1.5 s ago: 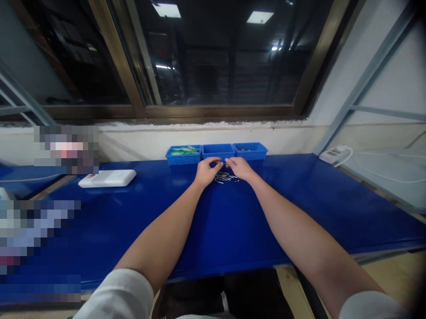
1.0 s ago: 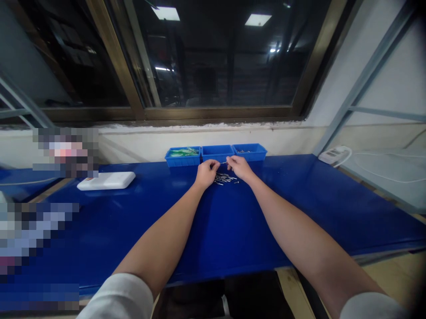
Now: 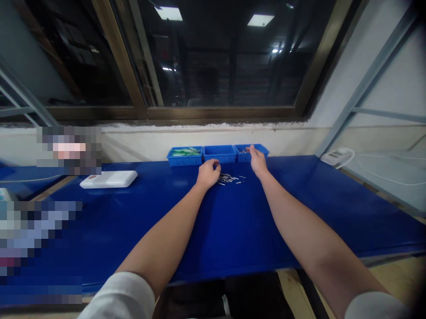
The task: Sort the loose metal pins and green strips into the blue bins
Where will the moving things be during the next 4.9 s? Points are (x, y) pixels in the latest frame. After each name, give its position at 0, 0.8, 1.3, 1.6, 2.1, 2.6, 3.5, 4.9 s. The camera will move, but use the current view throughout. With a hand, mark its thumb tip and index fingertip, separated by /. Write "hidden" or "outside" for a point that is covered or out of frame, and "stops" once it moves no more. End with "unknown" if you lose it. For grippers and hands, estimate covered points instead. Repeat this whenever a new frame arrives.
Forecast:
thin metal pin: hidden hidden (231, 171) (233, 165) (230, 164) (229, 165) (229, 164) (244, 156)
left hand: (219, 165)/(220, 162) (238, 181)/(229, 170) (236, 179)/(229, 172) (237, 178)/(229, 169) (228, 168)/(229, 163) (224, 165)/(227, 166) (225, 164)/(226, 167) (217, 167)/(218, 164)
right hand: (250, 145)/(244, 150) (236, 180)/(235, 178) (232, 173)/(231, 174) (237, 164)/(235, 168) (233, 156)/(236, 169) (232, 157)/(236, 171) (240, 152)/(231, 163) (243, 153)/(243, 158)

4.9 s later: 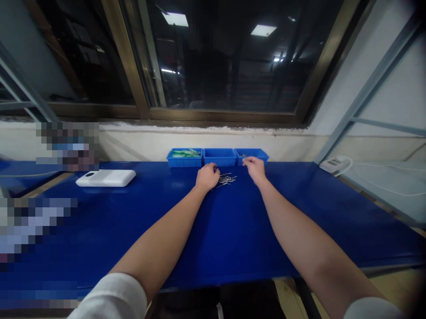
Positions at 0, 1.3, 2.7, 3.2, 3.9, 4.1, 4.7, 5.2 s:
thin metal pin: hidden (227, 168) (241, 177) (241, 177) (241, 176) (234, 170) (226, 168) (232, 163)
right hand: (243, 157)/(242, 161) (229, 163)/(231, 174) (265, 151)/(251, 154) (265, 152)/(253, 153) (240, 176)/(244, 174) (232, 170)/(236, 173) (226, 169)/(227, 169) (234, 165)/(231, 163)

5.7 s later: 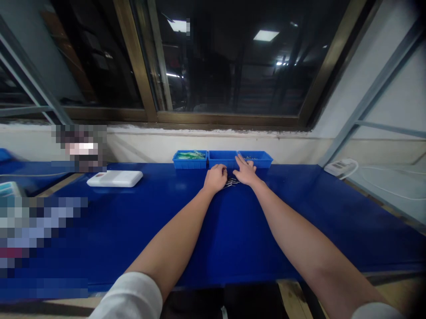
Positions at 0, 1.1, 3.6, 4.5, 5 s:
right hand: (234, 171)/(234, 157) (230, 177)/(229, 178) unknown

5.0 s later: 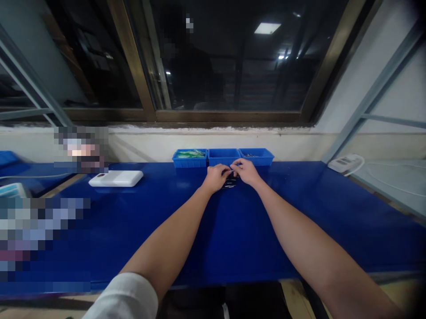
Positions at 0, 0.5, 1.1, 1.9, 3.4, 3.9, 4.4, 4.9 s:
thin metal pin: hidden hidden hidden hidden (230, 169) (239, 164) hidden hidden
right hand: (229, 165)/(232, 166) (241, 156)/(235, 168) (259, 150)/(241, 163) unknown

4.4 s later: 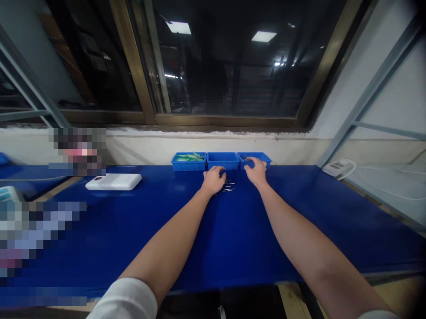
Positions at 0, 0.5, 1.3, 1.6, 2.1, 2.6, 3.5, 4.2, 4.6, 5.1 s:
left hand: (224, 173)/(225, 169) (220, 173)/(223, 170) (219, 176)/(225, 174) (225, 174)/(226, 173) (225, 172)/(226, 173) (223, 171)/(225, 173) (219, 173)/(221, 171) (216, 176)/(220, 168) (218, 175)/(223, 168) (226, 173)/(229, 171)
right hand: (246, 166)/(246, 159) (235, 177)/(232, 177) (230, 177)/(230, 180) (231, 174)/(230, 178) (230, 173)/(228, 174) (231, 172)/(230, 171) (244, 168)/(248, 156) (227, 176)/(224, 176) (228, 176)/(226, 178) (229, 170)/(229, 177)

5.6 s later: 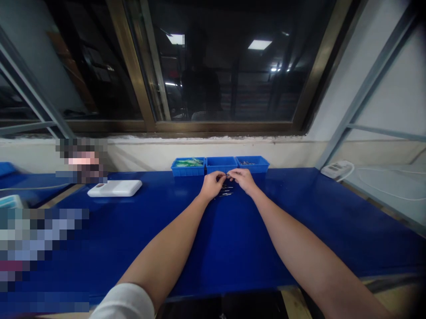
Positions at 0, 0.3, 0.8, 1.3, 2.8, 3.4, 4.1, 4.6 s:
thin metal pin: (227, 175) (233, 166) hidden hidden hidden hidden hidden hidden
thin metal pin: hidden hidden hidden (225, 184) (227, 176) (227, 175) (243, 164) hidden
left hand: (225, 177)/(227, 176) (219, 174)/(219, 170) (214, 178)/(218, 173) (214, 179)/(216, 171) (224, 178)/(227, 177) (224, 177)/(224, 173) (218, 176)/(219, 172) (218, 177)/(221, 174)
right hand: (229, 173)/(227, 175) (238, 170)/(234, 165) (235, 177)/(230, 172) (225, 185)/(224, 185) (229, 172)/(230, 182) (240, 162)/(231, 171) (243, 165)/(239, 167) (232, 185)/(231, 186)

